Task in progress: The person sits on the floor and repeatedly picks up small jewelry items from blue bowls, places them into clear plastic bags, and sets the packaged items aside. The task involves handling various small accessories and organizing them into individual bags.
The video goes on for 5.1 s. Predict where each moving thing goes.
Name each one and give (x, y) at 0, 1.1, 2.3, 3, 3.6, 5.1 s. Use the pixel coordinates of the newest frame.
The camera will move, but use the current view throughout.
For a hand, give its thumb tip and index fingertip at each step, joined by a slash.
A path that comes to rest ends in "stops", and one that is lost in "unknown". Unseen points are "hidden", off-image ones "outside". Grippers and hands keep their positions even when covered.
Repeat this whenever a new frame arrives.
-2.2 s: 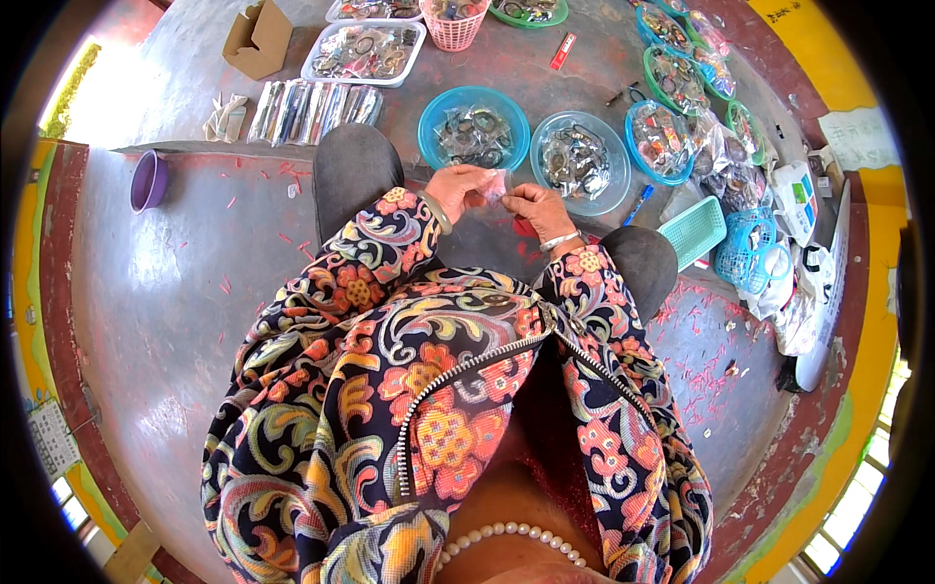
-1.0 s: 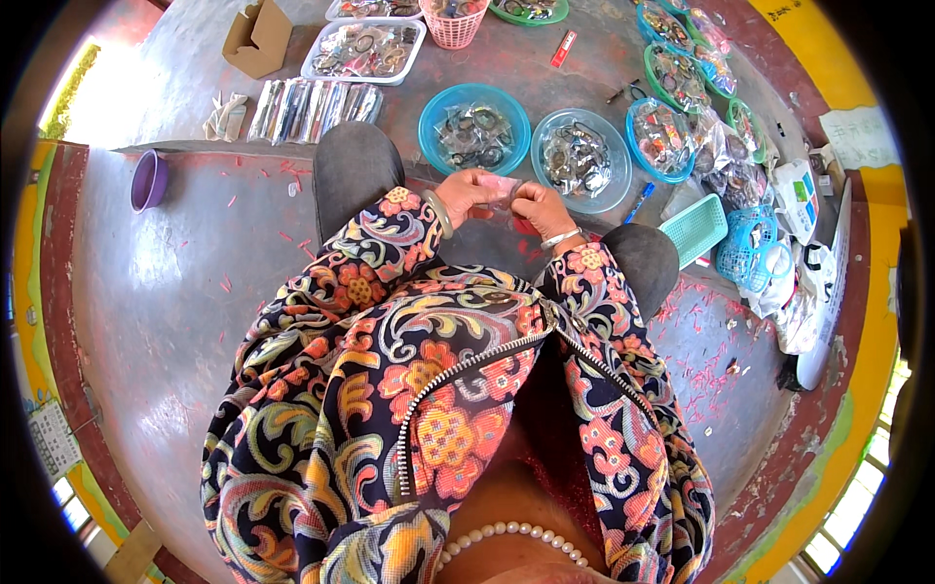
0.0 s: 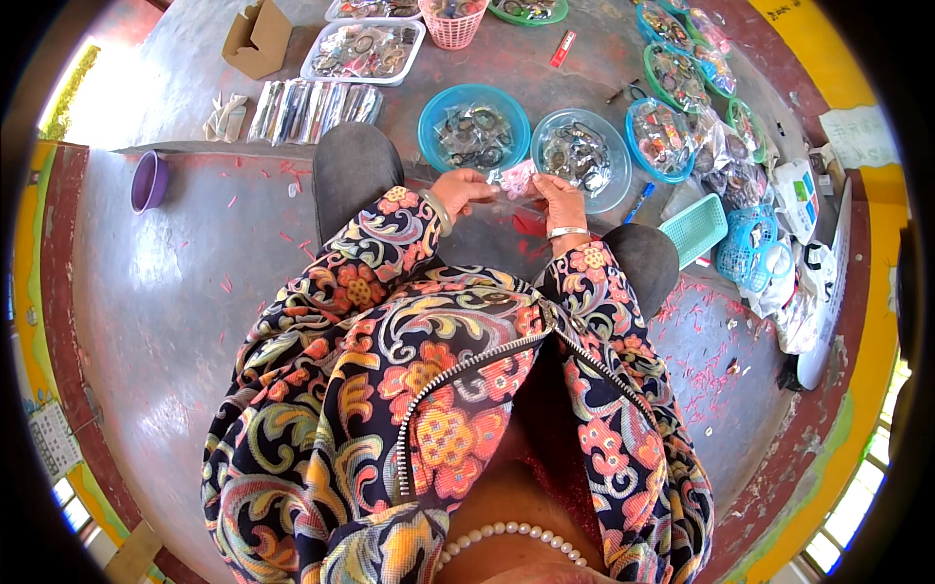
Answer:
small clear bag with pink accessory: (516, 178) (508, 176) (511, 194) stops

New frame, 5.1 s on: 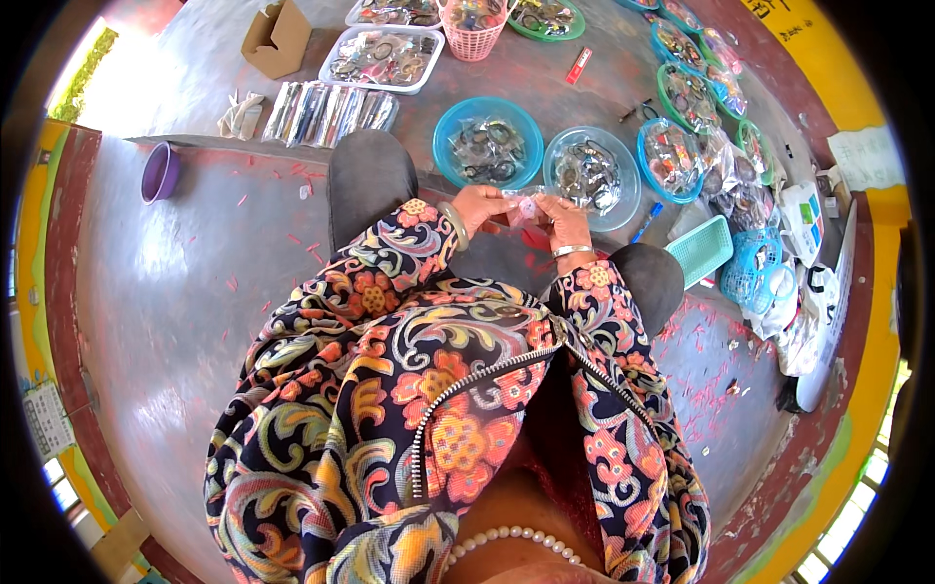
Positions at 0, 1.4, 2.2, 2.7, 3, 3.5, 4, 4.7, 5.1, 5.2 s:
small clear bag with pink accessory: (523, 207) (467, 144) stops
clear bag with thin hair ties: hidden hidden hidden hidden (577, 181) (530, 188) (514, 195) (520, 209) (522, 217) (522, 218)
left hand: (515, 200)/(513, 205) (498, 198)/(508, 205) (496, 215)/(498, 221) (495, 217)/(498, 224) (491, 215)/(494, 223) (485, 167)/(504, 188) (500, 191)/(499, 191) (507, 197)/(510, 208) (512, 211)/(515, 219) (511, 212)/(515, 219)
right hand: (542, 196)/(538, 198) (591, 197)/(591, 193) (585, 191)/(584, 192) (577, 192)/(577, 194) (583, 178)/(577, 180) (563, 194)/(559, 191) (549, 198)/(543, 197) stops

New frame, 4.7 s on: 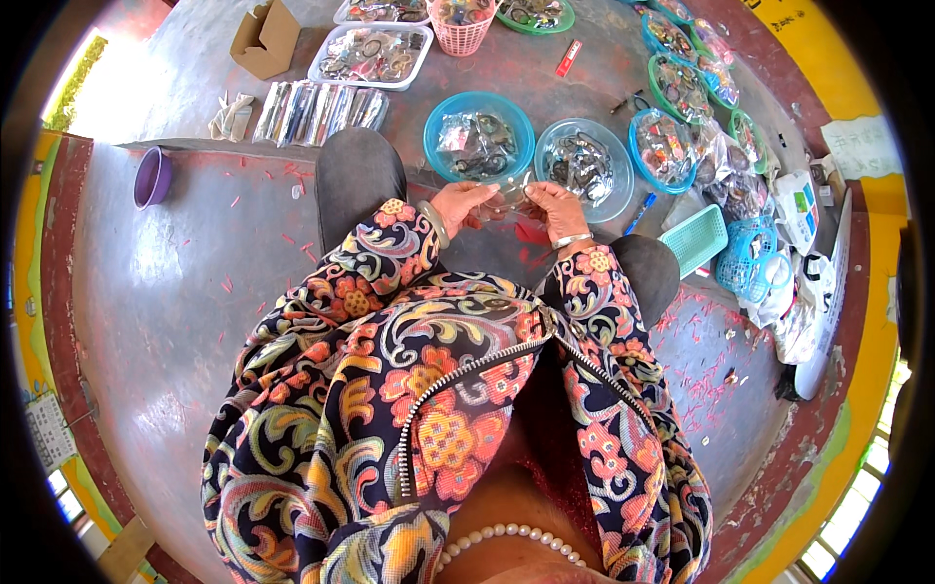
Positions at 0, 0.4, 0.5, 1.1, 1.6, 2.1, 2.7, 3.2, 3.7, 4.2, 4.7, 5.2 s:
clear bag with thin hair ties: (507, 199) (510, 206) (510, 207) (503, 196) (507, 184) (506, 142) (489, 140) (489, 140) (489, 140) (489, 140) hidden hidden
clear bag with dark beaded hair ties: hidden hidden hidden hidden hidden hidden hidden (591, 157) (568, 133) (495, 185) (508, 201) (508, 215)
left hand: (493, 186)/(498, 197) (499, 200)/(503, 208) (499, 201)/(502, 208) (490, 193)/(497, 192) (473, 188)/(476, 186) (487, 196)/(493, 198) (491, 205)/(498, 208) (488, 213)/(493, 217) (486, 204)/(492, 208) (495, 190)/(497, 188) (501, 210)/(502, 207) (504, 229)/(507, 224)
right hand: (531, 189)/(526, 190) (533, 188)/(528, 190) (532, 188)/(527, 190) (528, 190)/(526, 194) (539, 181)/(536, 182) (533, 140)/(531, 140) (591, 177)/(591, 175) (595, 169)/(599, 158) (579, 145)/(579, 137) (538, 201)/(518, 196) (537, 200)/(531, 194) (528, 204)/(524, 203)

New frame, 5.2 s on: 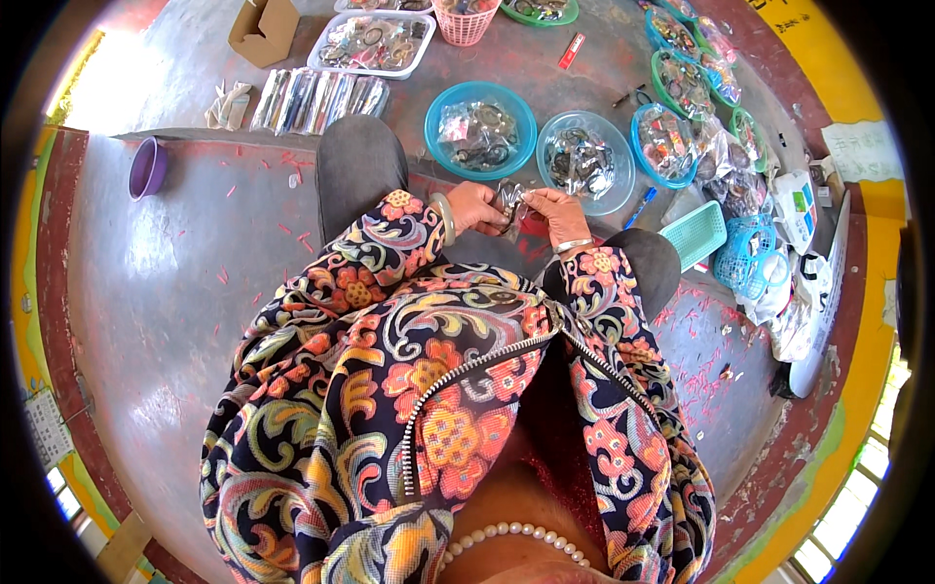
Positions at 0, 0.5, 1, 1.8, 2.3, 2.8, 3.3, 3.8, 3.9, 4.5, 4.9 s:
clear bag with dark beaded hair ties: (510, 206) (506, 207) (511, 207) (506, 204) (509, 204) (505, 205) (510, 200) (515, 180) (513, 178) (515, 187) (517, 188)
left hand: (506, 220)/(509, 214) (508, 214)/(511, 211) (508, 217)/(512, 209) (507, 214)/(506, 210) (511, 226)/(516, 219) (506, 228)/(510, 216) (507, 220)/(508, 214) (497, 183)/(496, 184) (497, 179)/(496, 182) (503, 196)/(505, 190) (501, 194)/(502, 187)

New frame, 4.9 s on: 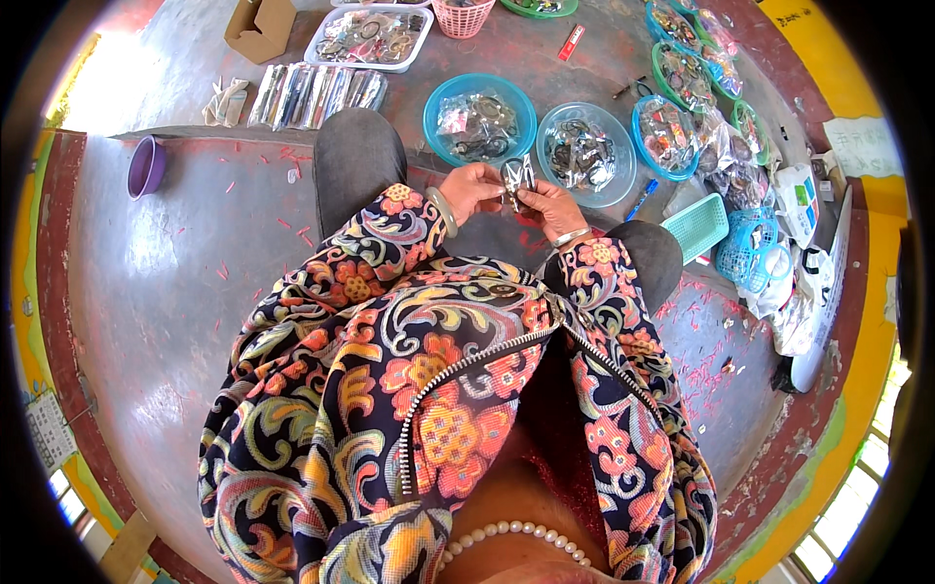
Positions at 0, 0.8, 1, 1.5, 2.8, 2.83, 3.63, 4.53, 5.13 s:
clear bag with dark beaded hair ties: (517, 181) (514, 188) (511, 189) (513, 193) (513, 186) (513, 186) (513, 189) (511, 198) (513, 200)
left hand: (500, 187)/(501, 180) (499, 185)/(498, 182) (502, 192)/(498, 185) (501, 190)/(498, 186) (506, 189)/(499, 187) (506, 188)/(499, 187) (505, 192)/(505, 187) (506, 200)/(500, 191) (504, 209)/(502, 202)

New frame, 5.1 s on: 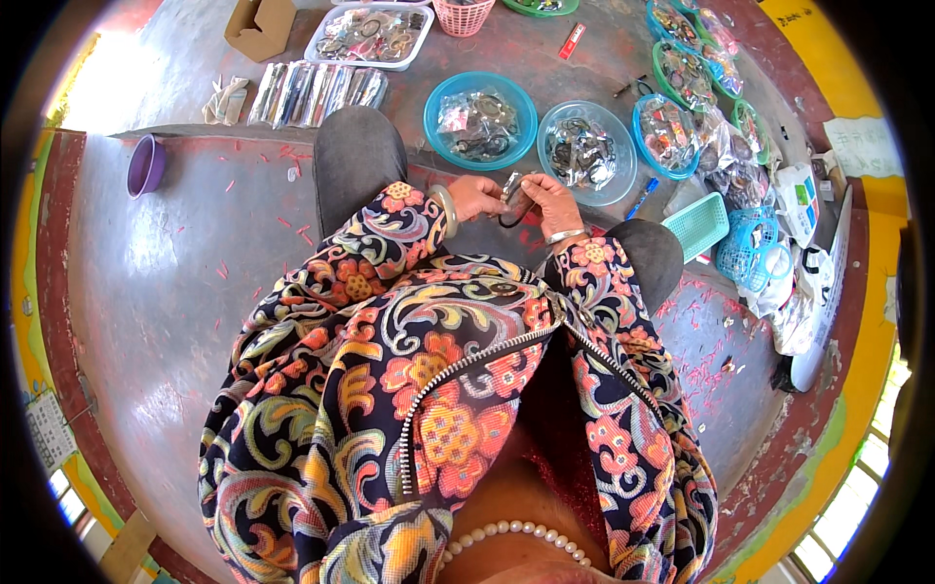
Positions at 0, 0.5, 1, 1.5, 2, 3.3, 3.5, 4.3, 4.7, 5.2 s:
clear bag with dark beaded hair ties: (514, 199) (513, 198) (516, 201) (518, 202) (518, 173) (491, 118) stops
clear bag with brownish hair ties: hidden hidden hidden hidden hidden hidden hidden (564, 165) (567, 162) (504, 167)
left hand: (505, 208)/(502, 201) (506, 207)/(504, 203) (507, 202)/(505, 198) (508, 203)/(504, 201) (497, 168)/(501, 174) (508, 211)/(508, 220) (503, 207)/(503, 219) (499, 209)/(497, 219) (497, 204)/(498, 216) (493, 161)/(497, 162)
right hand: (526, 184)/(522, 183) (528, 182)/(525, 182) (530, 179)/(524, 181) (534, 178)/(526, 182) (533, 180)/(528, 183) (583, 138)/(580, 135) (610, 158)/(604, 159) (566, 160)/(564, 165) (574, 147)/(565, 151) (536, 185)/(525, 191)

